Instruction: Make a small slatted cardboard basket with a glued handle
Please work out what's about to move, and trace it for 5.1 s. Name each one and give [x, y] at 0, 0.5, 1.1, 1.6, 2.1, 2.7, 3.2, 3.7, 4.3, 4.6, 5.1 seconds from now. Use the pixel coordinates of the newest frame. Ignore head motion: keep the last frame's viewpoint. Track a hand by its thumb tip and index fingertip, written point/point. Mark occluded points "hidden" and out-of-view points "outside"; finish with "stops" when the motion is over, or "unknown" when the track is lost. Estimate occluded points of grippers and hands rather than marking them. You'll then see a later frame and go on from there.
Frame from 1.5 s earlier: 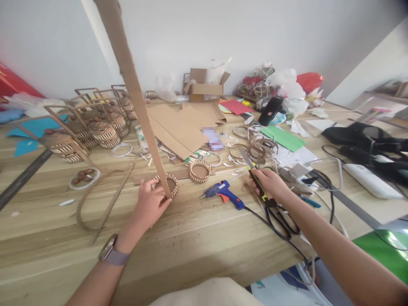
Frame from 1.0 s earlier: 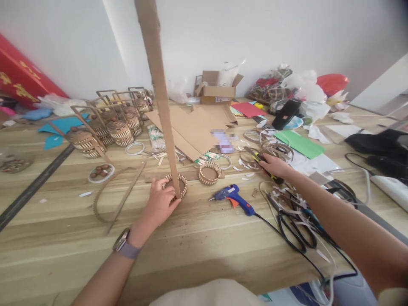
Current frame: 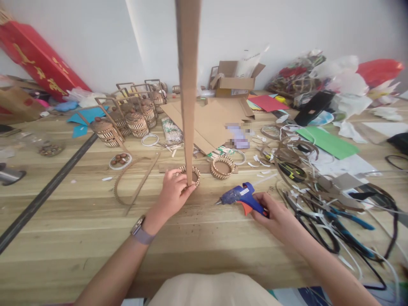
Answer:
blue hot glue gun: [241, 196] [231, 205] [230, 200] [233, 198] [234, 207] [230, 208] stops
small round slatted basket: [189, 177] [188, 178] [191, 181] [192, 186] [191, 189] stops
long straight cardboard strip: [188, 98] [167, 141] [166, 162] stops
left hand: [194, 185]/[194, 188] [163, 182]/[162, 189] [192, 187]/[194, 189] [193, 198]/[195, 196] [192, 197]/[194, 200] stops
right hand: [251, 210]/[249, 202] [224, 218]/[225, 216] [219, 208]/[221, 211] [222, 204]/[222, 211] [222, 215]/[224, 216] [217, 213]/[221, 215] [217, 211]/[224, 219] stops

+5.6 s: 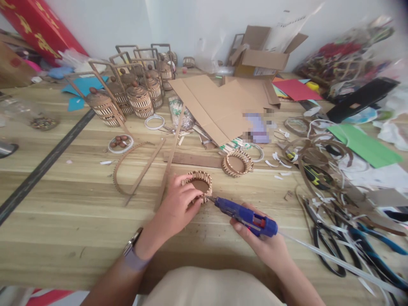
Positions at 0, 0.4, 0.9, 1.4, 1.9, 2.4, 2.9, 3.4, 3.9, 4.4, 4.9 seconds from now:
blue hot glue gun: [248, 218] [248, 209] [237, 207] [227, 206] [228, 208] [244, 199] [264, 187] [254, 200] [251, 212] [251, 214] [275, 206]
left hand: [200, 198]/[204, 200] [210, 205]/[212, 210] [269, 241]/[264, 269] [268, 243]/[262, 259] [265, 245]/[259, 260] [248, 224]/[248, 234] [207, 194]/[208, 198] [193, 198]/[195, 192] [196, 194]/[195, 200] [196, 196]/[197, 199] [187, 194]/[189, 191]
right hand: [231, 221]/[235, 226] [233, 210]/[234, 211] unknown

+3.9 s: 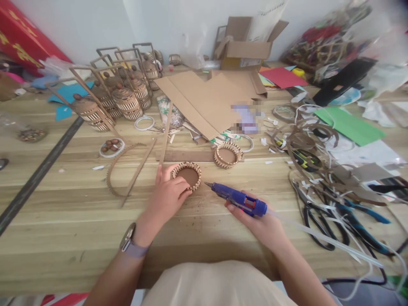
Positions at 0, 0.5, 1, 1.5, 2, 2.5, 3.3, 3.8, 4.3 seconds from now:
blue hot glue gun: [240, 200] [241, 201] [262, 191] [245, 181] [240, 179] [241, 180] [238, 190] [245, 193] [253, 201]
small round slatted basket: [187, 177] [186, 179] [185, 184] [196, 194] [194, 189] [211, 205] [205, 204] [208, 202] [203, 201]
left hand: [189, 189]/[189, 194] [189, 191]/[190, 193] [175, 188]/[179, 186] [180, 194]/[188, 192] [190, 185]/[196, 183] [204, 204]/[214, 195] [201, 192]/[209, 199] [213, 212]/[215, 199] [205, 208]/[206, 197]
right hand: [228, 204]/[228, 203] [229, 204]/[230, 206] [246, 192]/[241, 193] [229, 190]/[228, 184] [221, 187]/[225, 180] [222, 188]/[225, 183] [220, 193]/[222, 193] [219, 202]/[222, 194] [228, 206]/[225, 200]

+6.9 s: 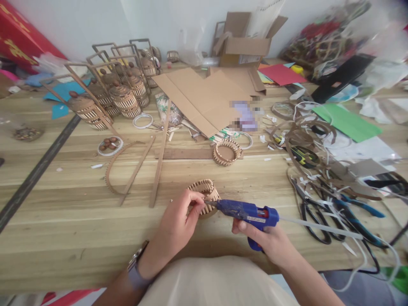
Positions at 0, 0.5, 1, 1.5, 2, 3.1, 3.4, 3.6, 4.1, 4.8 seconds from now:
blue hot glue gun: [249, 214] [249, 215] [249, 215] [249, 216] [249, 216] [249, 219] [248, 220] [248, 221] [244, 221] [244, 220]
left hand: [198, 201]/[202, 205] [198, 201]/[202, 206] [198, 202]/[201, 207] [198, 202]/[201, 206] [198, 203]/[200, 207] [197, 201]/[198, 205] [196, 198]/[195, 200] [196, 196]/[191, 197] [194, 192]/[185, 192] [197, 192]/[186, 193]
right hand: [236, 220]/[235, 230] [237, 219]/[238, 233] [236, 219]/[241, 233] [236, 219]/[237, 229] [233, 219]/[231, 222] [234, 224]/[238, 229] [234, 226]/[237, 229] [233, 226]/[238, 232] [230, 227]/[237, 232] [230, 226]/[233, 229]

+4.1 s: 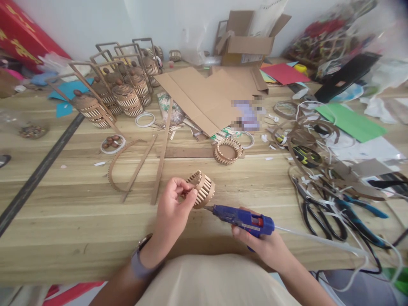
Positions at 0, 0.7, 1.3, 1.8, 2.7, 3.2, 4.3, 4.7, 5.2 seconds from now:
blue hot glue gun: [245, 219] [245, 218] [246, 218] [247, 220] [246, 223] [248, 225] [250, 228] stops
small round slatted basket: [200, 190] [200, 191] [200, 191] [200, 191] [192, 184] stops
left hand: [196, 190]/[186, 190] [198, 189]/[187, 191] [198, 188]/[187, 191] [197, 190]/[187, 191] [195, 195]/[201, 193] [199, 196]/[199, 195] [201, 193]/[199, 200] [198, 207]/[200, 190] [192, 199]/[192, 198]
right hand: [231, 225]/[238, 230] [231, 224]/[234, 227] [232, 224]/[235, 226] [233, 224]/[236, 225] [234, 224]/[244, 233] [235, 226]/[246, 236] stops

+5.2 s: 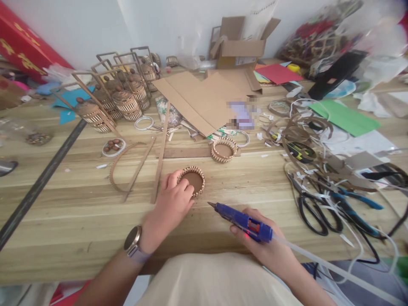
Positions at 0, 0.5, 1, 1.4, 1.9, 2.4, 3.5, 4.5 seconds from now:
blue hot glue gun: [245, 222] [244, 222] [243, 224] [241, 223] [242, 223] [256, 218] stops
small round slatted basket: [191, 182] [191, 182] [191, 183] [190, 183] [193, 185] [203, 186] [201, 194] [199, 193]
left hand: [190, 197]/[190, 196] [188, 193]/[186, 199] [187, 192]/[190, 191] [185, 192]/[188, 193] [189, 197]/[194, 184] [198, 193]/[197, 183] [201, 186]/[202, 196] [198, 187]/[197, 198]
right hand: [232, 224]/[241, 232] [231, 223]/[240, 231] [230, 225]/[238, 232] [229, 224]/[238, 232] [229, 224]/[239, 232] [240, 220]/[243, 228] [243, 218]/[245, 226] [239, 220]/[243, 225]

